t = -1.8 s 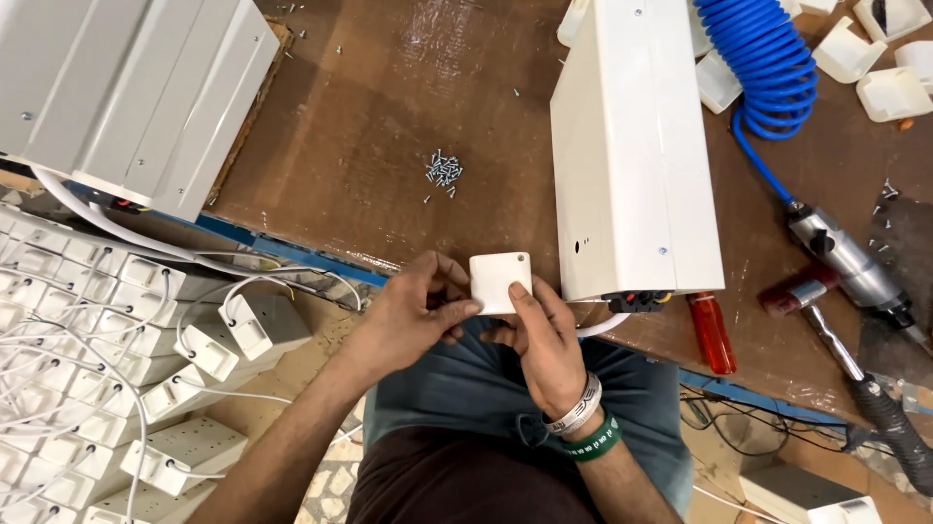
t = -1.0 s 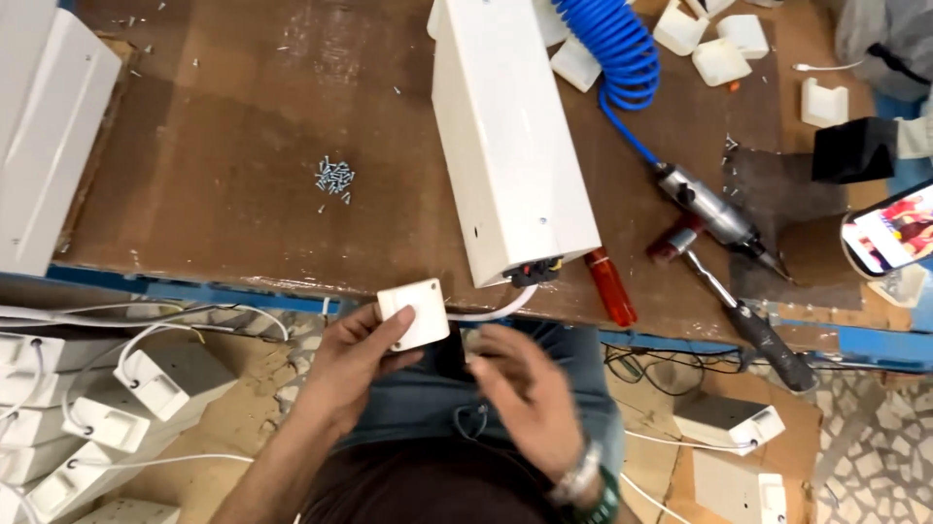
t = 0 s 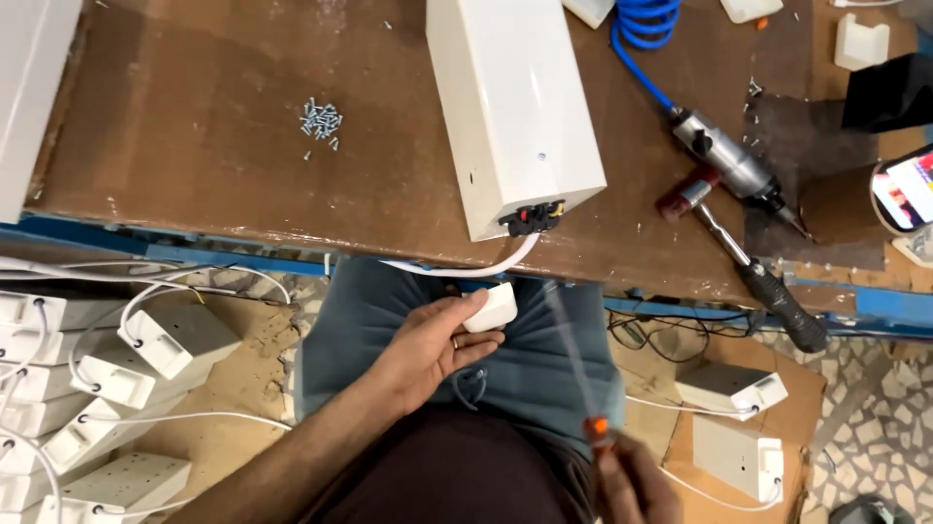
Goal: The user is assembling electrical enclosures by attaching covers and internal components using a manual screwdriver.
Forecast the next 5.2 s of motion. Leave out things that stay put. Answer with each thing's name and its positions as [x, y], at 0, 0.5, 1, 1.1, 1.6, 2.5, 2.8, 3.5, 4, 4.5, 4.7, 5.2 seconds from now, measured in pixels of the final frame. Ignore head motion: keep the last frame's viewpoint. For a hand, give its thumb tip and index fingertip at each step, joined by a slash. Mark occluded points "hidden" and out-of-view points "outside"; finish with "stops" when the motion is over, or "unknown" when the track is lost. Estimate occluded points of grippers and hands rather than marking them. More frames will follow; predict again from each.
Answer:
small white plastic cover: [491, 307] [492, 303] [529, 259] [536, 246] [541, 225] stops
red-handled screwdriver: [592, 415] [570, 435] [599, 411] [605, 403] [611, 388] [619, 384] [617, 386] [607, 386] [613, 388] [606, 385] [602, 393] [596, 408]
left hand: [476, 296]/[494, 309] [483, 296]/[488, 303] [537, 265]/[509, 248] [543, 253]/[522, 237] [555, 231]/[544, 232] [543, 228]/[540, 233] [539, 227]/[539, 232] [532, 225]/[536, 230] [519, 223]/[540, 230] [510, 222]/[532, 234] stops
right hand: [614, 454]/[603, 441] [587, 475]/[581, 456] [603, 452]/[623, 425] [605, 444]/[625, 420] [610, 429]/[626, 406] [622, 428]/[641, 411] [616, 428]/[621, 417] [639, 420]/[594, 432] [637, 423]/[619, 421] [644, 439]/[595, 439] unknown

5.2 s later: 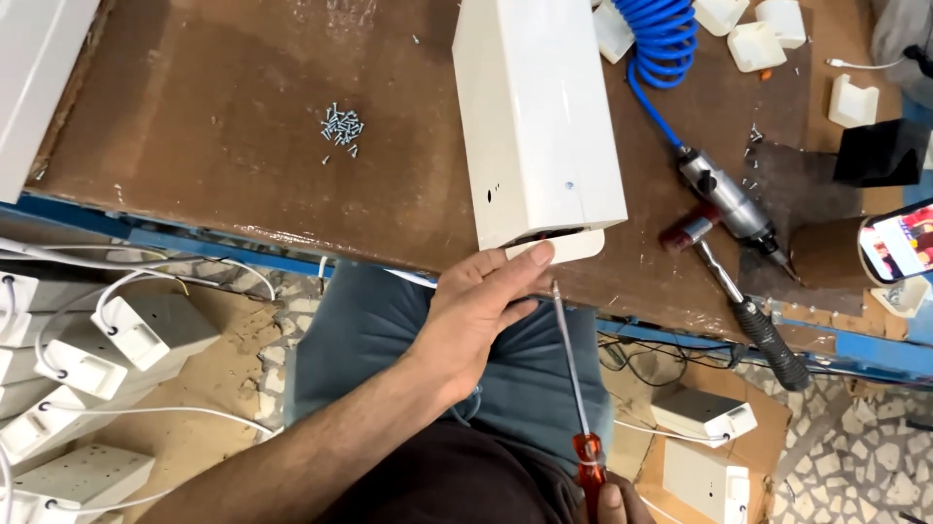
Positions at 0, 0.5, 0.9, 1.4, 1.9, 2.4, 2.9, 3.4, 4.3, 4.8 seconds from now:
small white plastic cover: [558, 246] [566, 242] [569, 244] [575, 247] [574, 245] [579, 247] [579, 247] [579, 247] [563, 214] [568, 194]
red-handled screwdriver: [585, 429] [568, 407] [563, 399] [578, 406] [579, 403] [569, 409] [574, 420] [593, 404] [686, 379] [646, 361]
white electrical enclosure with cable: [538, 116] [538, 116] [538, 116] [538, 116] [538, 116] [538, 116] [538, 116] [538, 116] [532, 89] [526, 85]
left hand: [537, 252]/[551, 262] [546, 253]/[556, 256] [552, 255]/[553, 248] [554, 256]/[553, 255] [547, 252]/[548, 247] [540, 309]/[559, 318] [552, 319]/[569, 328] [617, 222]/[611, 200] outside unknown
right hand: [623, 492]/[596, 483] [606, 461]/[582, 449] [584, 436]/[563, 427] [602, 438]/[573, 440] [600, 434]/[581, 437] [591, 440]/[545, 460] [601, 446]/[553, 457] [598, 440]/[619, 422] [691, 413]/[704, 393] [659, 386]/[668, 370]

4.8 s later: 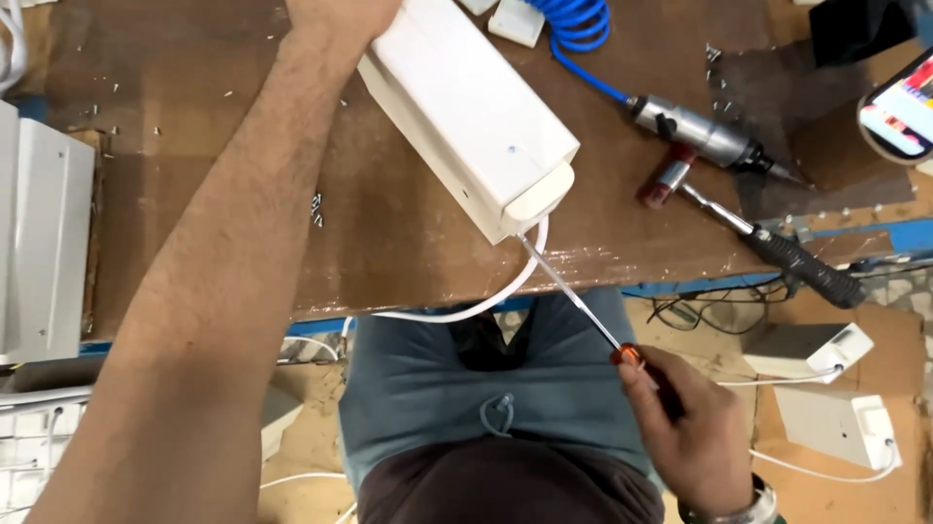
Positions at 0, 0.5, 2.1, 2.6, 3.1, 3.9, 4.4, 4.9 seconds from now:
small white plastic cover: [537, 185] [535, 163] hidden hidden [474, 154] [514, 147] [516, 152] [518, 157]
red-handled screwdriver: [615, 345] [673, 267] [659, 258] [667, 244] [672, 241] [665, 240] [637, 253] [602, 279]
white electrical enclosure with cable: [462, 99] [455, 98] hidden hidden [400, 93] [435, 87] [420, 95] [406, 102]
right hand: [629, 369]/[645, 346] [685, 293]/[702, 253] [688, 258]/[680, 289] [687, 275]/[685, 263] [690, 274]/[698, 250] [681, 271]/[693, 259] [663, 265]/[665, 261] [641, 279]/[635, 306]

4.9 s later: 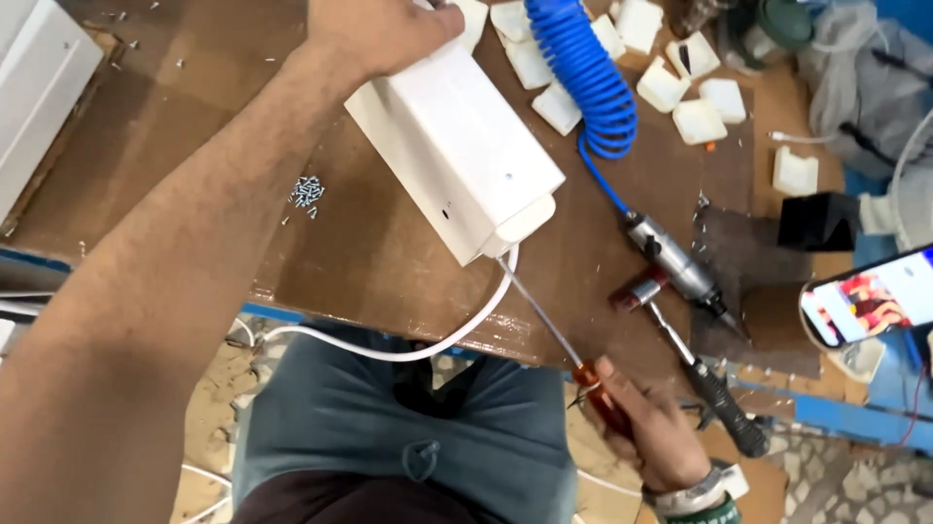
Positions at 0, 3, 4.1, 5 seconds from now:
red-handled screwdriver: [576, 361] [646, 342] [642, 339] [633, 345]
right hand: [612, 373]/[597, 396] [669, 365]/[650, 377] [665, 358]/[665, 351] [650, 365]/[643, 372]

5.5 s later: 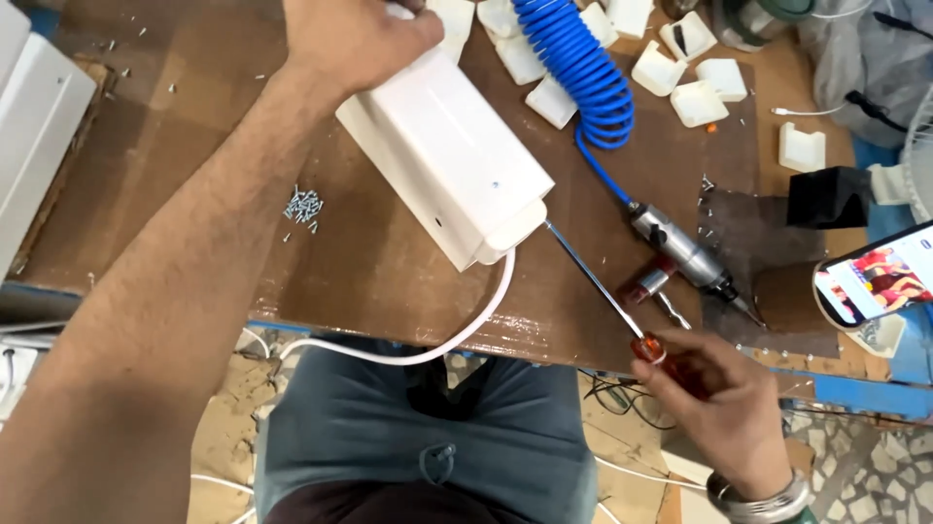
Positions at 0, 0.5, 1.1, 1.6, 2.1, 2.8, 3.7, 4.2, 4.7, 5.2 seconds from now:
small white plastic cover: [515, 229] [511, 231] [517, 227] hidden hidden [478, 247] stops
red-handled screwdriver: [637, 333] [640, 331] [631, 337] [634, 327] [647, 324] [604, 369] [600, 373] [579, 370] [580, 378] [587, 373]
white electrical enclosure with cable: [443, 151] [443, 154] [447, 151] hidden hidden [425, 149] [405, 128] stops
right hand: [646, 365]/[647, 340] [652, 363]/[662, 335] [649, 362]/[642, 368] [650, 345]/[641, 340] [651, 357]/[661, 340] [635, 375]/[608, 384] [613, 405]/[620, 377] [619, 397]/[587, 390] [604, 421]/[589, 394] [599, 419]/[614, 377]

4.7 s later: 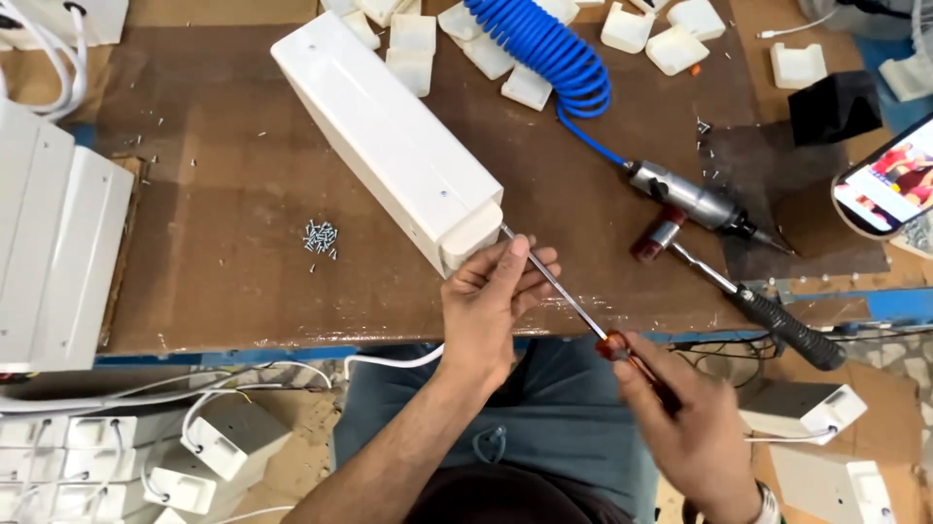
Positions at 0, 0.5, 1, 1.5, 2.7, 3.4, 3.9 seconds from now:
right hand: [631, 371]/[614, 349] [627, 371]/[634, 328] [630, 366]/[644, 324] [649, 370]/[644, 341] [657, 379]/[662, 374] [657, 371]/[650, 351] [625, 370]/[629, 352]

